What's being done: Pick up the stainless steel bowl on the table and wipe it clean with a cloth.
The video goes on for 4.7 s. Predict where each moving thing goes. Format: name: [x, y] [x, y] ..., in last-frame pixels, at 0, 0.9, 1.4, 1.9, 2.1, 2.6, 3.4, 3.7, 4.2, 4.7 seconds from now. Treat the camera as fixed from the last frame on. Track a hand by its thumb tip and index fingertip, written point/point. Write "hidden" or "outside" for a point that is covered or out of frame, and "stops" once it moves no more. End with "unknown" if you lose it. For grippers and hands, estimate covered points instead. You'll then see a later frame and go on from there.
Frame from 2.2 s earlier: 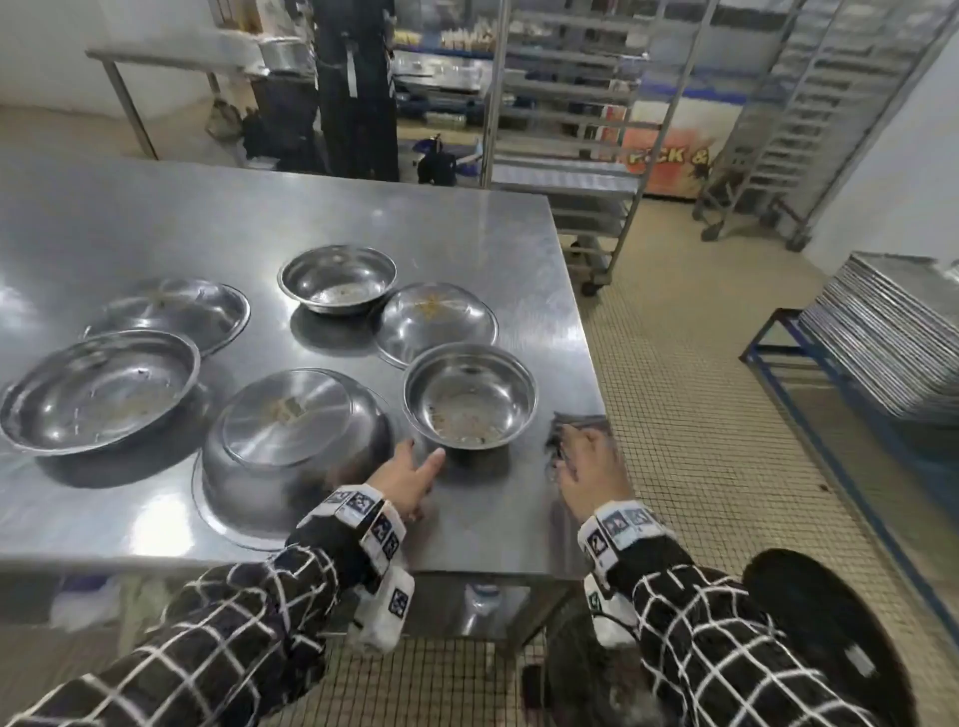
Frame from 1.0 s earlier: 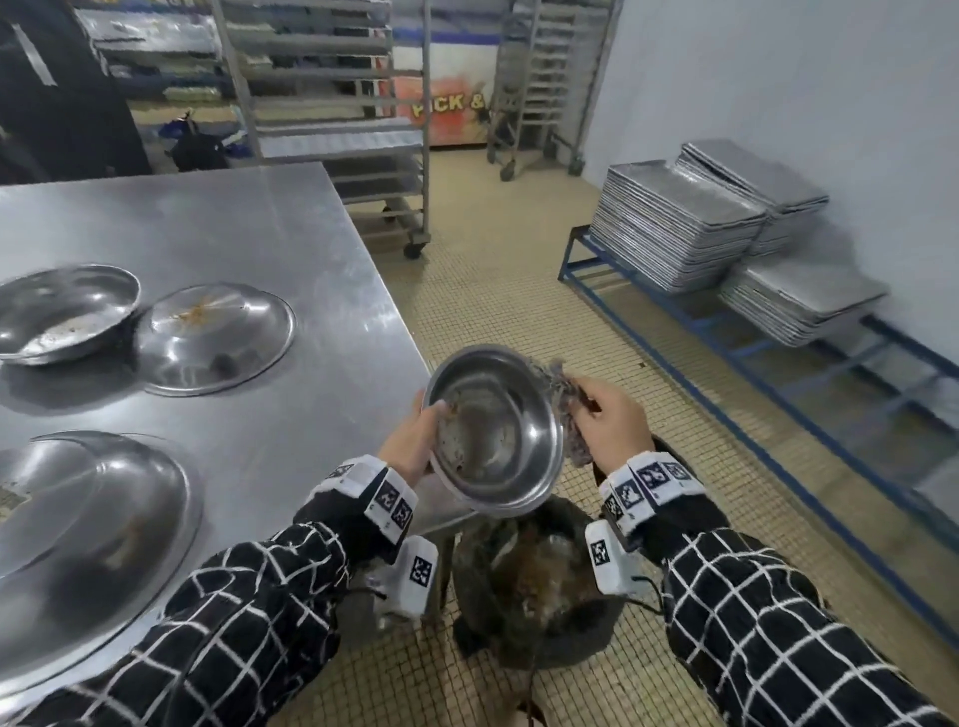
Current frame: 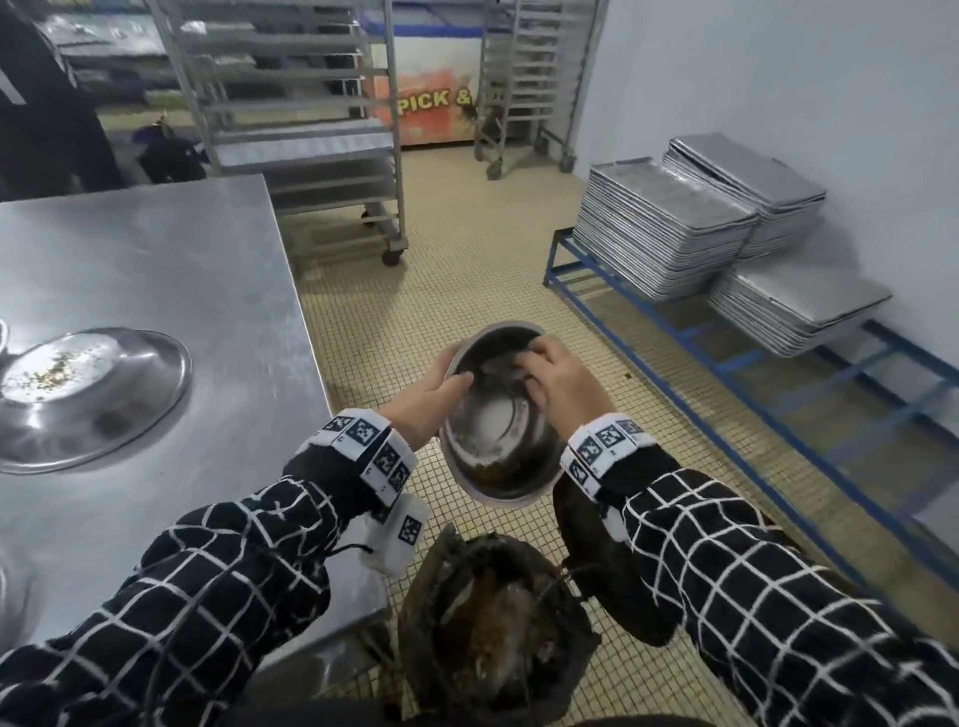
small stainless steel bowl: [503, 414] [541, 369] [527, 382] [504, 361] [497, 350] [508, 329] [506, 348] [504, 383] [480, 326] [485, 344]
gray-brown cloth: [502, 369] [524, 431] [515, 350] [494, 425] [521, 427] [485, 373] [564, 301] [574, 325] [576, 362] [444, 391]
left hand: [477, 370]/[484, 343] [509, 350]/[521, 313] [491, 328]/[507, 311] [477, 318]/[491, 296] [471, 319]/[482, 292] [467, 284]/[483, 262] [460, 291]/[468, 294] [463, 317]/[470, 316] [431, 327]/[436, 322] [429, 307]/[444, 292]
right hand: [525, 374]/[514, 361] [535, 427]/[525, 421] [530, 359]/[520, 335] [511, 428]/[492, 421] [529, 408]/[517, 401] [484, 416]/[479, 377] [544, 339]/[575, 288] [563, 336]/[563, 327] [582, 345]/[567, 350] [445, 425]/[436, 396]

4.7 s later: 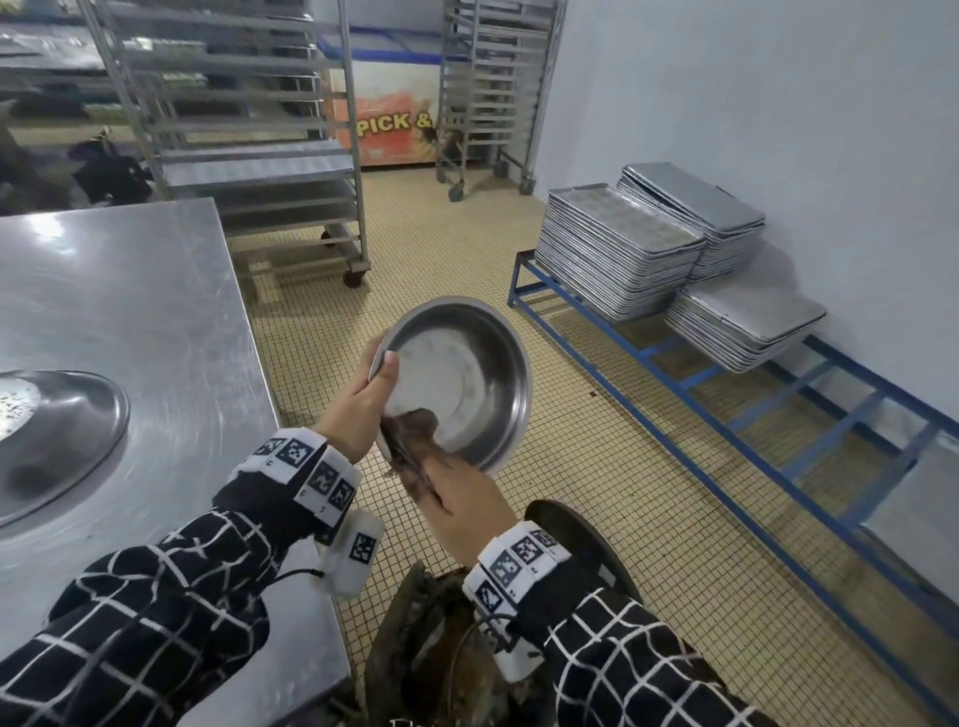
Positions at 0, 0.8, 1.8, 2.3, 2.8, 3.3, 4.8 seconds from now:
small stainless steel bowl: [451, 387] [450, 402] [431, 359] [433, 373] [442, 383] [449, 431] [418, 395]
gray-brown cloth: [409, 438] [492, 404] [526, 407] [411, 431] [432, 430] [521, 386] [400, 446]
left hand: [391, 351]/[407, 334] [396, 354]/[412, 341] [381, 378]/[386, 372] [377, 332]/[380, 328] [392, 338]/[402, 325] [397, 368]/[412, 395] [359, 353]/[372, 335]
right hand: [411, 476]/[401, 443] [484, 436]/[490, 393] [527, 387]/[516, 394] [407, 470]/[402, 445] [433, 464]/[424, 430] [496, 395]/[505, 376] [406, 469]/[397, 466]

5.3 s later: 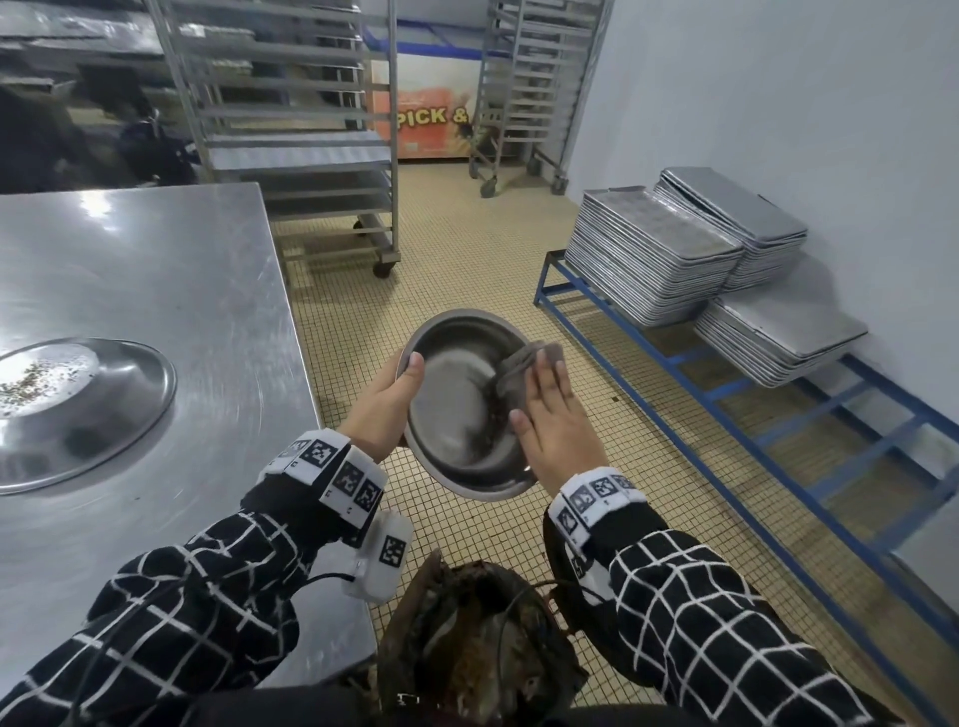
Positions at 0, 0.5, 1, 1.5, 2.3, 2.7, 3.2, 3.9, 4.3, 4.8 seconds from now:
small stainless steel bowl: [474, 403] [476, 427] [465, 366] [451, 382] [465, 424] [466, 395] [473, 406] [463, 383] [473, 381] [471, 364]
gray-brown cloth: [523, 372] [554, 382] [564, 377] [423, 440] [511, 362] [550, 386] [565, 381] [558, 389] [570, 371] [552, 403]
left hand: [420, 351]/[436, 341] [433, 383]/[420, 368] [426, 395]/[403, 354] [391, 352]/[402, 333] [404, 360]/[430, 374] [405, 358]/[425, 348] [410, 365]/[440, 385] [400, 374]/[422, 392] [413, 361]/[412, 356] [432, 384]/[426, 382]
right hand: [511, 412]/[529, 364] [543, 397]/[541, 399] [545, 385]/[543, 378] [415, 457]/[417, 443] [516, 378]/[516, 345] [542, 387]/[542, 375] [554, 383]/[547, 385] [546, 389]/[542, 390] [553, 378]/[551, 373] [537, 403]/[539, 403]

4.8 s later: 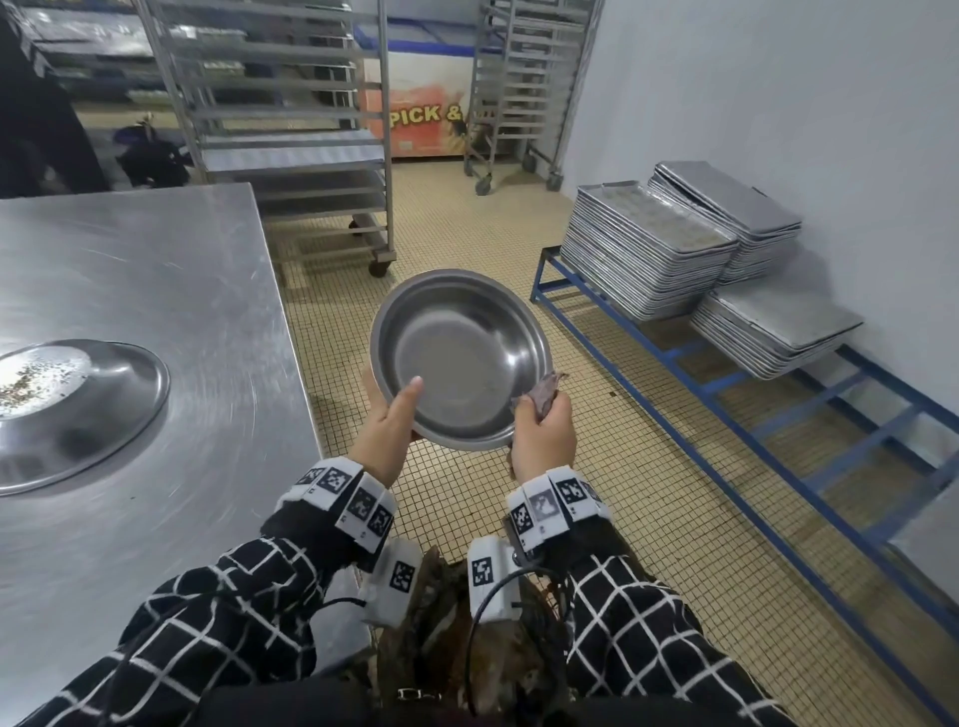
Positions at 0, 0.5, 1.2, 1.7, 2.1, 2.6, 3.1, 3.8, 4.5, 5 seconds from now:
small stainless steel bowl: [460, 358] [443, 413] [424, 388] [459, 434] [454, 401] [459, 369] [458, 414] [441, 419] [467, 466] [450, 460]
gray-brown cloth: [541, 396] [534, 377] [429, 447] [518, 372] [506, 385] [517, 377] [478, 338] [489, 340] [528, 399] [466, 380]
left hand: [421, 378]/[416, 378] [384, 384]/[407, 395] [358, 353]/[366, 368] [409, 370]/[418, 394] [392, 356]/[411, 374] [391, 334]/[416, 353] [407, 356]/[428, 377] [388, 358]/[403, 388] [419, 409]/[431, 419] [415, 392]/[434, 408]
right hand: [526, 396]/[529, 396] [524, 388]/[517, 390] [438, 461]/[433, 444] [525, 374]/[514, 381] [490, 423]/[499, 378] [503, 409]/[523, 360] [499, 359]/[495, 335] [501, 362]/[492, 338] [524, 394]/[521, 415] [471, 410]/[457, 392]

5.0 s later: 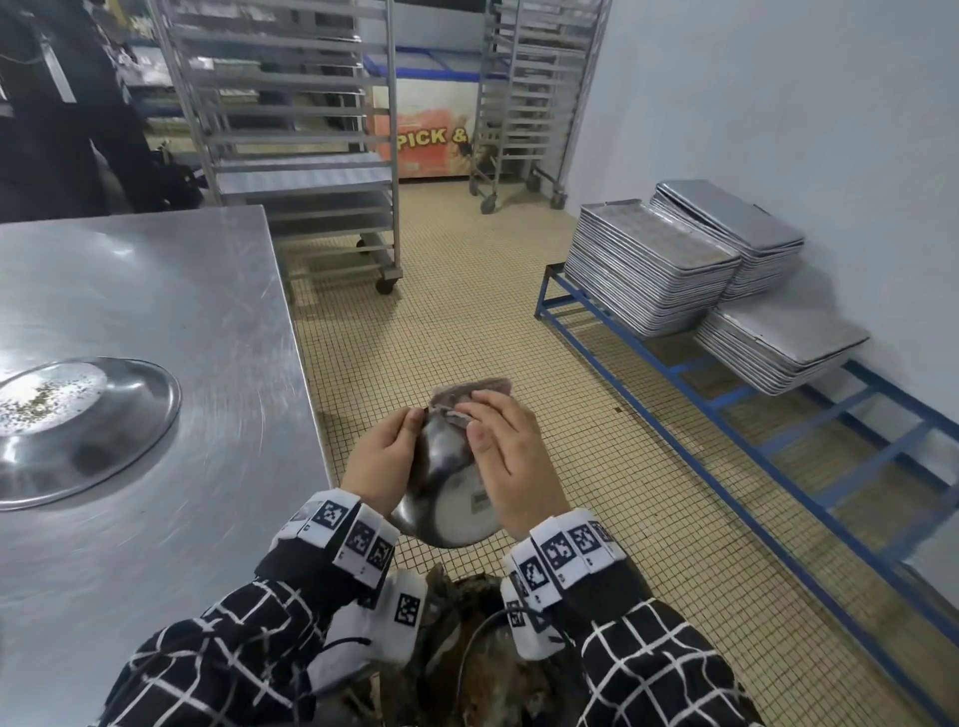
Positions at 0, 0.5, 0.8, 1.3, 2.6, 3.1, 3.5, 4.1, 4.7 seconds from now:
small stainless steel bowl: [454, 475] [460, 448] [464, 449] [474, 447] [453, 455] [474, 457] [481, 492] [474, 449] [478, 446]
gray-brown cloth: [469, 396] [519, 395] [509, 380] hidden [479, 382] [553, 462] [511, 411] [549, 422] [541, 393]
left hand: [420, 408]/[438, 423] [419, 393]/[436, 414] [422, 393]/[438, 420] [396, 409]/[413, 407] [424, 397]/[442, 416] [394, 405]/[416, 419] [438, 430]/[450, 446] [407, 399]/[432, 419] [414, 403]/[439, 421]
right hand: [474, 425]/[461, 408] [510, 424]/[509, 396] [515, 404]/[524, 367] [566, 407]/[542, 419] [458, 432]/[471, 384] [568, 432]/[541, 433] [507, 407]/[498, 405] [549, 431]/[543, 407] [554, 410]/[551, 385]

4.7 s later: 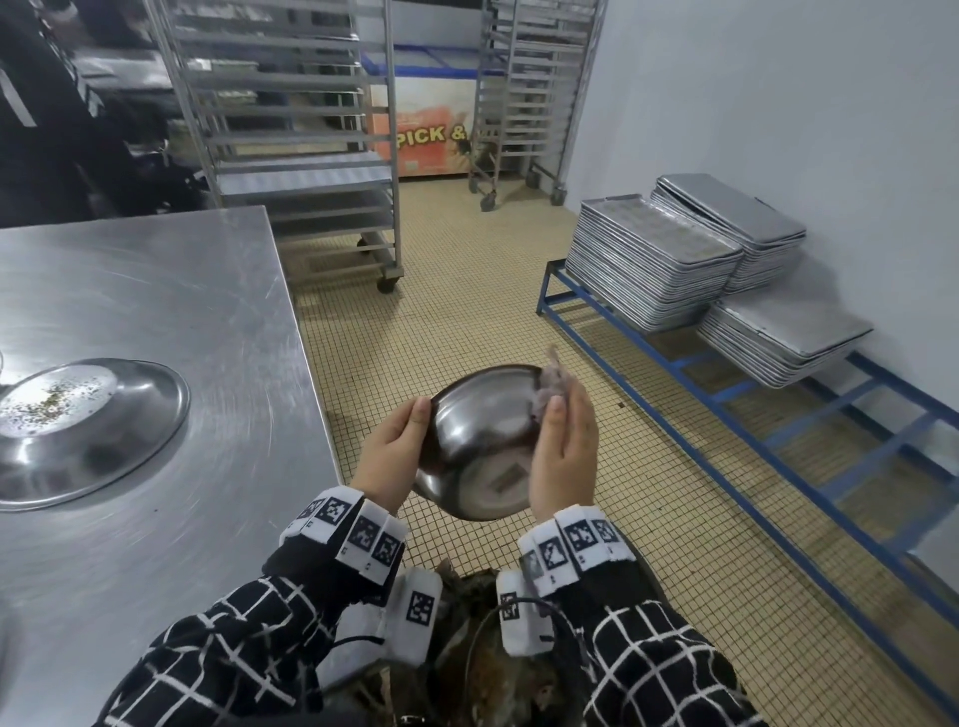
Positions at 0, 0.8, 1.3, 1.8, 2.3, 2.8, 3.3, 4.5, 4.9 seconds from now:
small stainless steel bowl: [485, 441] [442, 426] [231, 529] [164, 543] [146, 538] stops
gray-brown cloth: [548, 387] [536, 470] [332, 516] [254, 525] [243, 474] [34, 367] outside [203, 272] [568, 432]
shallow stainless steel bowl: outside outside outside outside outside outside outside [58, 298] [419, 429]
left hand: [424, 398]/[449, 416] [363, 446]/[349, 398] [116, 599]/[121, 544] [42, 623]/[29, 586] [19, 597]/outside outside outside outside [315, 453]/[306, 402]
right hand: [563, 403]/[558, 378] [502, 455]/[497, 438] [295, 540]/[306, 525] [215, 546]/[237, 533] [190, 487]/[241, 437] [4, 349]/[18, 336] outside [199, 267]/[199, 287] [559, 430]/[559, 439]

